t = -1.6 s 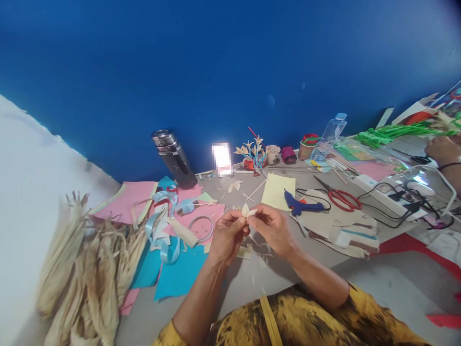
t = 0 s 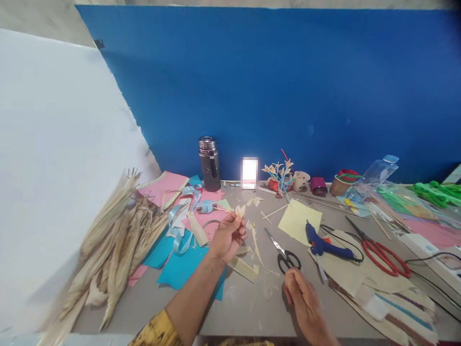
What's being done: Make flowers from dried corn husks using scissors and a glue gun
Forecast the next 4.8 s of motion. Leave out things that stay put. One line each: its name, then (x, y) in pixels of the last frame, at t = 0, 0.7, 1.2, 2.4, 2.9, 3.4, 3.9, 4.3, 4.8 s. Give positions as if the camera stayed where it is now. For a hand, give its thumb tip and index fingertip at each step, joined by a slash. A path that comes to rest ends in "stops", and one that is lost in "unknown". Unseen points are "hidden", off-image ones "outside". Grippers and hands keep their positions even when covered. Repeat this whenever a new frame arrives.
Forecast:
small corn husk flower: (240, 212) (249, 217) (255, 222) (260, 227) (261, 226) (260, 227) (259, 227) (262, 227) (265, 229)
left hand: (243, 218)/(238, 222) (251, 222)/(245, 226) (255, 229)/(250, 232) (259, 233)/(257, 234) (258, 233)/(260, 236) (254, 231)/(256, 236) (252, 231)/(253, 236) (255, 232)/(256, 237) (261, 233)/(259, 235)
right hand: (288, 275)/(291, 298) (281, 277)/(283, 287) (273, 243)/(270, 244) (262, 233)/(262, 241) (262, 233)/(264, 244) (261, 235)/(260, 243) (260, 236)/(259, 243) (263, 234)/(262, 243) (266, 234)/(267, 244)

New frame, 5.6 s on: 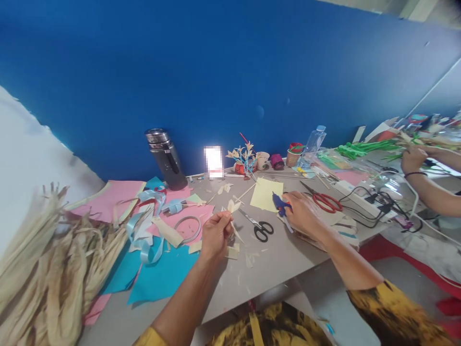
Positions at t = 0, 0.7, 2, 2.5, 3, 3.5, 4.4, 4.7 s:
small corn husk flower: (233, 208) (232, 207) (255, 188) (253, 195) stops
blue hot glue gun: (282, 205) (288, 205) (305, 194) (285, 205) (283, 204) (285, 206) (286, 207) (288, 210)
left hand: (232, 213)/(230, 219) (232, 212)/(229, 218) (258, 193)/(255, 195) (256, 197)/(252, 201) stops
right hand: (288, 209)/(281, 202) (299, 212)/(289, 203) (300, 205)/(299, 206) (283, 213)/(284, 214) (282, 211)/(284, 215) (283, 213)/(287, 218) (284, 216)/(290, 220) (285, 221)/(288, 221)

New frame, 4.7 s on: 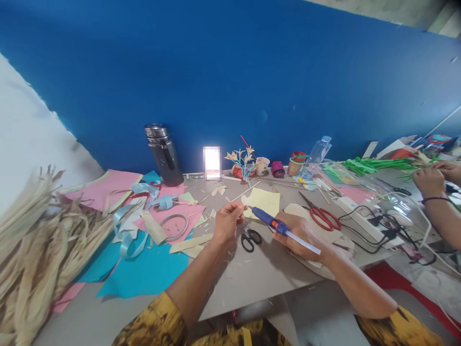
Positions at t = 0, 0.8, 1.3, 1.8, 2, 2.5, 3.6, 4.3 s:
small corn husk flower: (244, 202) (244, 198) (252, 209) (252, 206) (250, 206) (248, 199) (247, 202) (251, 204)
blue hot glue gun: (274, 222) (277, 222) (291, 227) stops
right hand: (273, 234)/(277, 234) (285, 229)/(280, 220) (257, 209)/(255, 210) (254, 210)/(254, 212) (253, 210)/(252, 211) (249, 207)/(248, 206) (247, 206)/(248, 209) (249, 206)/(251, 206)

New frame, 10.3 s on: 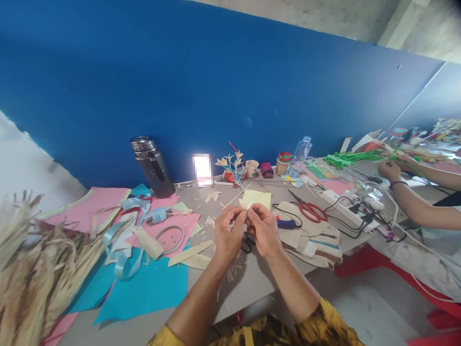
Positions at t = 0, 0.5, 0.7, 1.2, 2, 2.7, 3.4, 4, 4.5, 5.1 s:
small corn husk flower: (246, 209) (247, 212) (249, 212) (247, 210) (248, 212) (246, 209) (243, 210) (239, 206) stops
left hand: (244, 213)/(248, 216) (249, 215)/(246, 217) (251, 218)/(247, 219) (245, 216)/(246, 218) (250, 215)/(249, 212) (244, 214)/(247, 217) (242, 215)/(244, 216) (239, 213)/(240, 215) stops
right hand: (247, 208)/(249, 211) (249, 213)/(251, 214) (250, 216)/(252, 215) (251, 214)/(250, 213) (251, 213)/(251, 217) (249, 212)/(250, 216) (246, 214)/(247, 217) (251, 218)/(250, 218) (255, 229)/(253, 230) (252, 213)/(251, 213)

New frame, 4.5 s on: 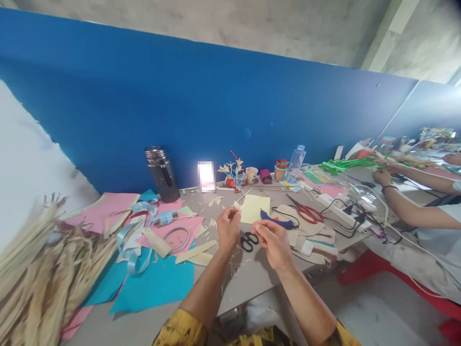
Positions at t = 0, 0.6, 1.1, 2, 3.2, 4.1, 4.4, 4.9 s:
left hand: (240, 213)/(241, 216) (241, 210)/(239, 214) (232, 208)/(233, 211) (230, 208)/(230, 212) (235, 211)/(233, 215) (232, 213)/(231, 216) (233, 213)/(232, 215) (236, 213)/(232, 216)
right hand: (255, 225)/(253, 227) (252, 211)/(251, 212) (252, 204)/(258, 216) (249, 204)/(251, 218) (240, 204)/(241, 213) (240, 207)/(243, 208) (236, 211)/(242, 205) (237, 209)/(243, 204)

